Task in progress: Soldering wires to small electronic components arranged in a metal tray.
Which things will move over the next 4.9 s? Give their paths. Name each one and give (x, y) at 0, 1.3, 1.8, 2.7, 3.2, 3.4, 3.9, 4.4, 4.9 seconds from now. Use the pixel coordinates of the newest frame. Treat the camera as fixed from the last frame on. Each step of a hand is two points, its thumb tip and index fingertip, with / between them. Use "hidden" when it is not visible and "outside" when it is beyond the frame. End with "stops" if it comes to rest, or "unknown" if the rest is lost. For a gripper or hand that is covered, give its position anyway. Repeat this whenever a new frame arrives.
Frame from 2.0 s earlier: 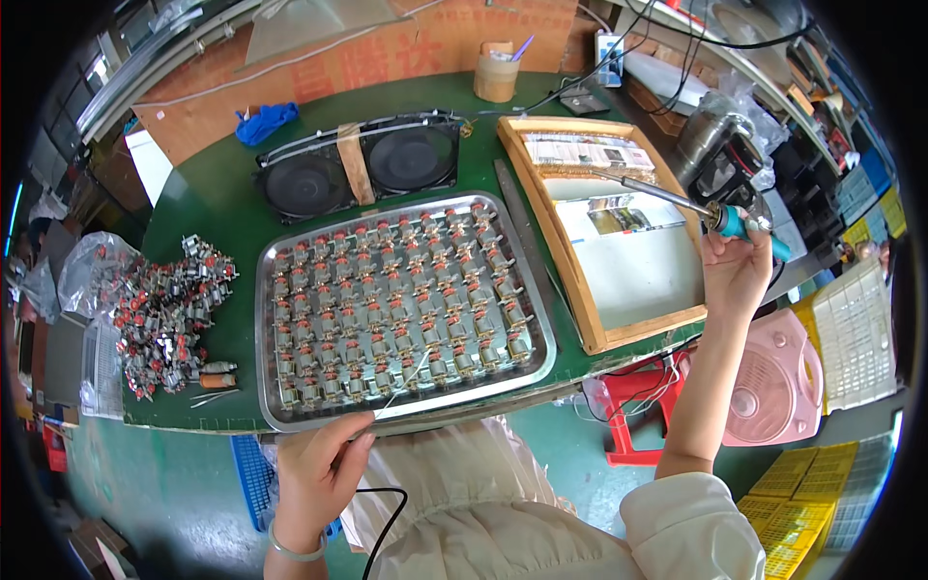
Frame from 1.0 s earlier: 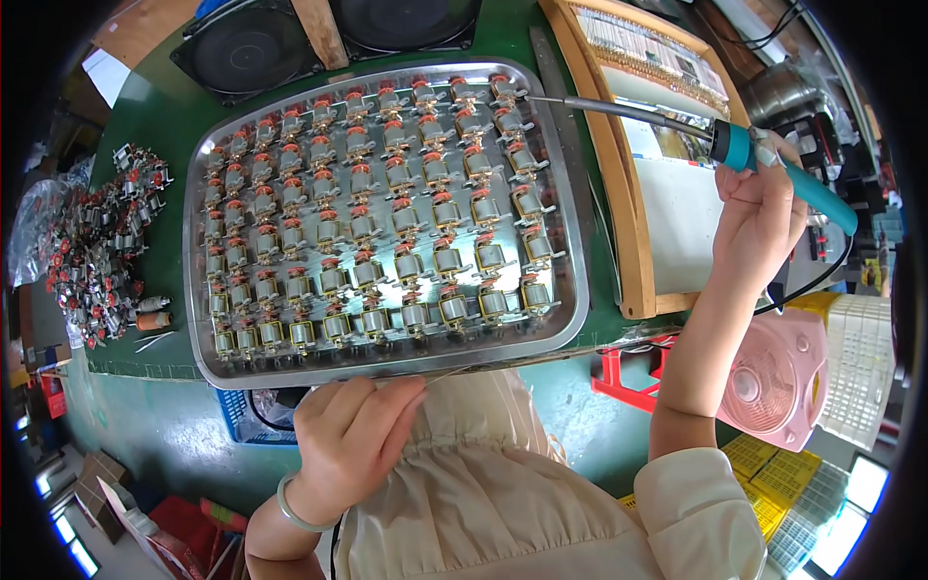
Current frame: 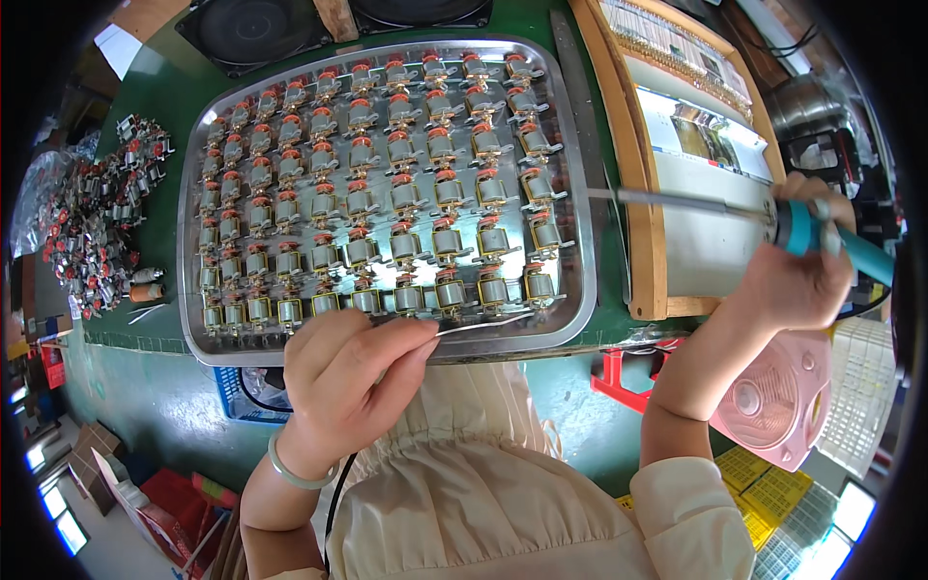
teal-handled soldering iron: (773, 222) (732, 287) (748, 284) (702, 287) (720, 285) (695, 292) (665, 293) (680, 293) (621, 296)
thin silver solder wire: (476, 326) hidden (475, 310) (451, 317) (415, 319) (409, 321) (410, 322) (372, 325) (371, 326)
right hand: (830, 240)/(811, 207) (799, 304)/(794, 260) (813, 298)/(803, 262) (777, 308)/(770, 260) (791, 306)/(782, 257) (775, 322)/(770, 267) (748, 317)/(743, 263) (762, 321)/(755, 265) (714, 323)/(713, 261)

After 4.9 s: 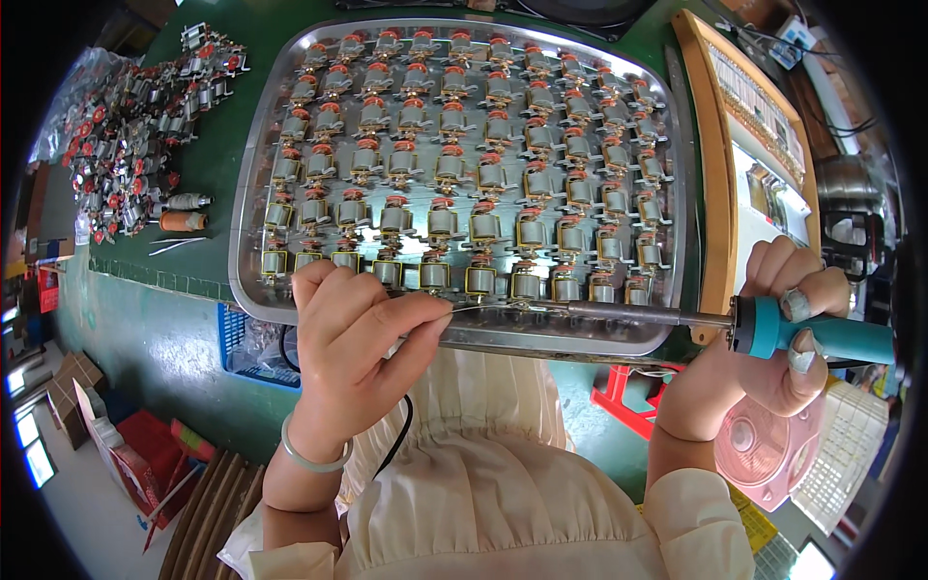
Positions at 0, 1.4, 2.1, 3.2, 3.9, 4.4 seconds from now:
teal-handled soldering iron: (731, 323) (704, 315) (700, 312) (663, 311) (683, 305) (614, 300)
thin silver solder wire: (480, 306) (409, 304) (411, 305) (369, 301) (328, 300) (330, 301)
left hand: (431, 317)/(433, 308) (371, 321)/(360, 312) (376, 322)/(371, 315) (335, 319)/(325, 310) (298, 323)/(285, 316) (299, 322)/(289, 315)
right hand: (795, 356)/(796, 312) (779, 354)/(776, 298) (776, 344)/(776, 294) (750, 351)/(751, 291) (774, 343)/(763, 288) (713, 338)/(704, 268)

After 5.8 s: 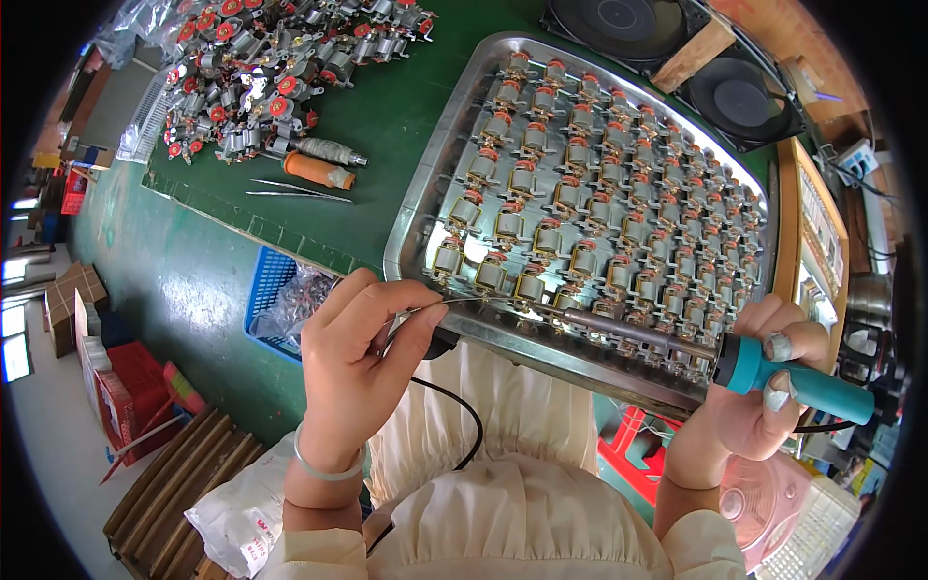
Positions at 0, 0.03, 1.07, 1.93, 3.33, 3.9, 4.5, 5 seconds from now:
teal-handled soldering iron: (718, 357) (717, 356) (718, 357) (710, 354) (718, 357) (698, 353) (690, 348) (692, 346)
thin silver solder wire: (467, 300) (466, 300) (470, 303) (448, 298) (467, 304) (448, 297) (429, 289) (430, 289)
right hand: (778, 385)/(776, 344) (777, 384)/(776, 344) (778, 388)/(775, 345) (777, 385)/(772, 343) (781, 385)/(780, 349) (765, 396)/(766, 348) (756, 382)/(756, 338) (759, 380)/(757, 337)

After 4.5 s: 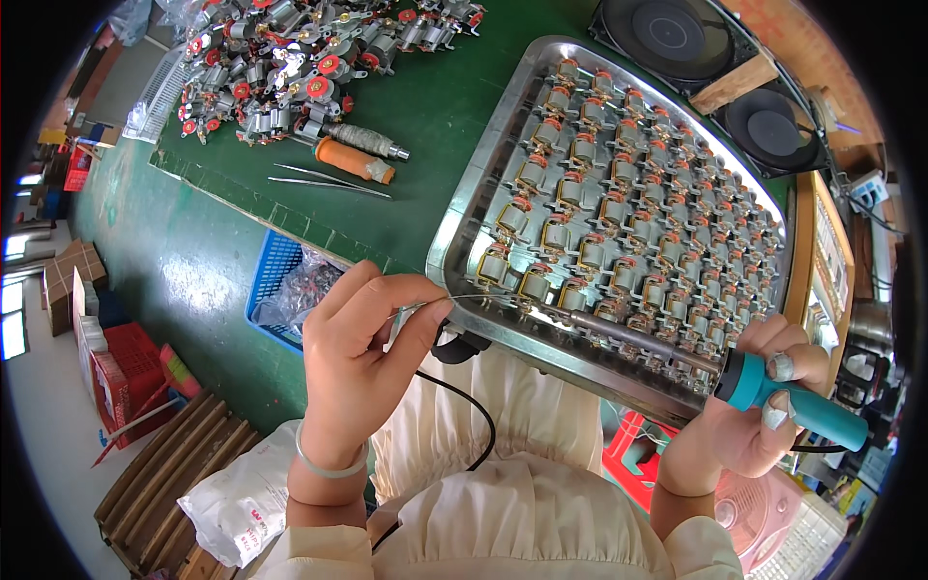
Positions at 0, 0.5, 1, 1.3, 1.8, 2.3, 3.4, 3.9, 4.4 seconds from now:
teal-handled soldering iron: (721, 371) (722, 370) (721, 372) (737, 379) (707, 361) (693, 357) (721, 362) (827, 344) hidden
thin silver solder wire: (471, 296) (472, 296) (448, 286) (434, 280) (437, 279) (439, 282) (411, 268) hidden hidden
right hand: (777, 406)/(778, 366) (779, 405)/(779, 366) (778, 409)/(779, 369) (793, 421)/(791, 377) (771, 398)/(769, 354) (755, 396)/(756, 353) (780, 404)/(778, 356) (852, 413)/(860, 372) unknown

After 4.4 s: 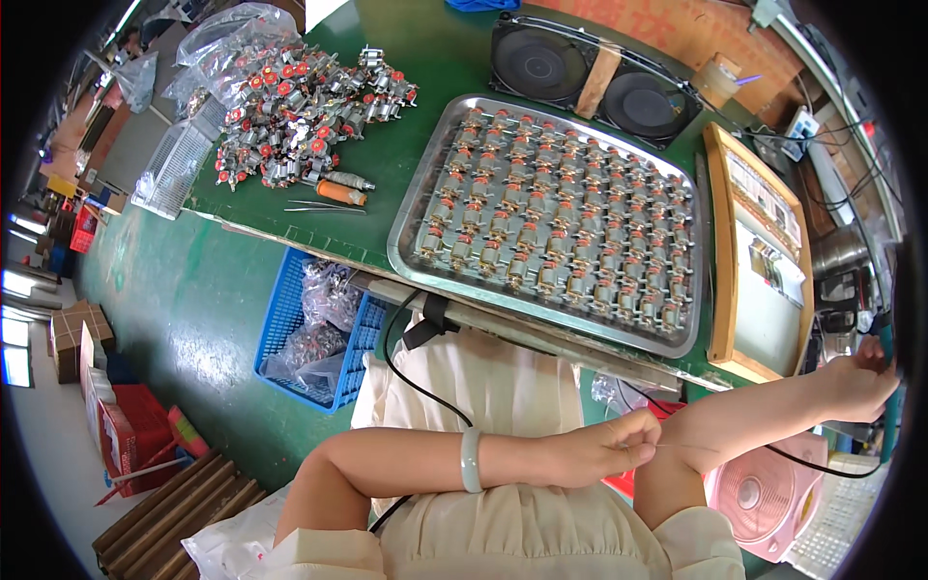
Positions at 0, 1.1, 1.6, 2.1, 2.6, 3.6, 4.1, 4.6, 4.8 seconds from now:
teal-handled soldering iron: (882, 322) (852, 260) (854, 271) (781, 235) (655, 261) (631, 268) (758, 312) (790, 333) (781, 334)
thin silver solder wire: hidden hidden hidden hidden (377, 268) (417, 259) (486, 267) (653, 253) (651, 261)
left hand: (650, 446)/(646, 444) (670, 517)/(674, 514) (675, 511)/(680, 503) (679, 452)/(677, 431) (337, 291)/(340, 263) (373, 276)/(377, 261) (448, 274)/(434, 267) (628, 249)/(632, 240) (624, 257)/(626, 248)
right hand: (892, 356)/(887, 342) (876, 303)/(856, 301) (874, 327)/(859, 309) (822, 284)/(814, 252) (712, 262)/(702, 240) (678, 265)/(682, 251) (799, 322)/(794, 303) (822, 341)/(816, 327) (812, 341)/(809, 329)

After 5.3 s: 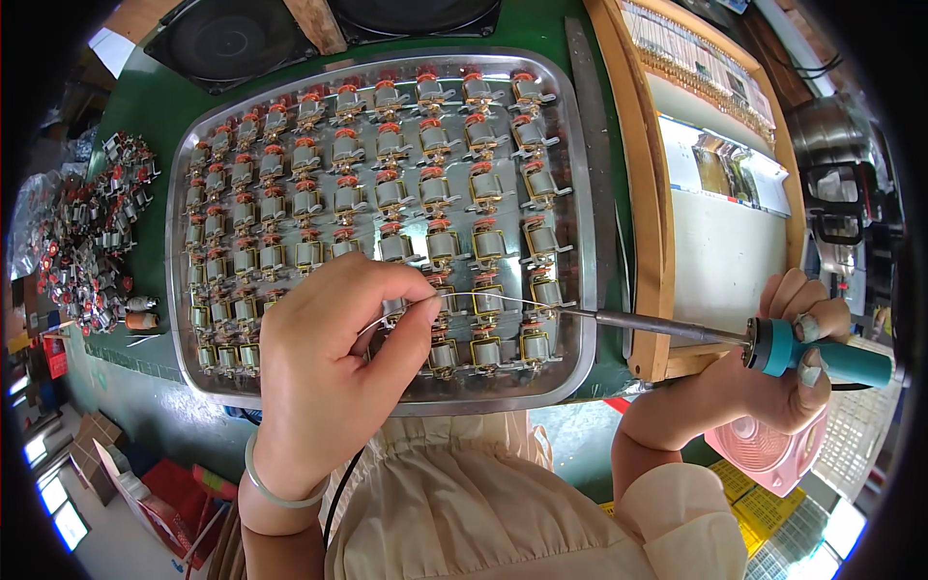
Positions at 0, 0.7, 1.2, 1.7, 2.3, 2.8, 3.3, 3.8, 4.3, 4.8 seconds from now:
teal-handled soldering iron: (750, 341) (748, 340) (748, 341) (754, 341) (748, 338) (759, 351) (710, 354) (711, 351) (720, 371) (669, 357)
thin silver solder wire: (473, 293) (474, 293) (476, 294) (460, 293) (478, 297) (417, 307) (410, 314) (413, 314) (367, 314) (364, 318)
left hand: (421, 310)/(414, 300) (423, 308)/(417, 299) (426, 309)/(420, 302) (409, 311)/(401, 303) (430, 311)/(423, 305) (361, 326)/(351, 322) (359, 332)/(349, 328) (366, 329)/(356, 325) (320, 336)/(309, 332) (320, 335)/(309, 334)
right hand: (805, 367)/(806, 332) (803, 365)/(804, 330) (804, 366)/(805, 331) (808, 365)/(808, 332) (806, 361)/(803, 323) (813, 377)/(811, 342) (772, 389)/(785, 344) (783, 382)/(779, 342) (784, 405)/(791, 360) (741, 395)/(759, 345)

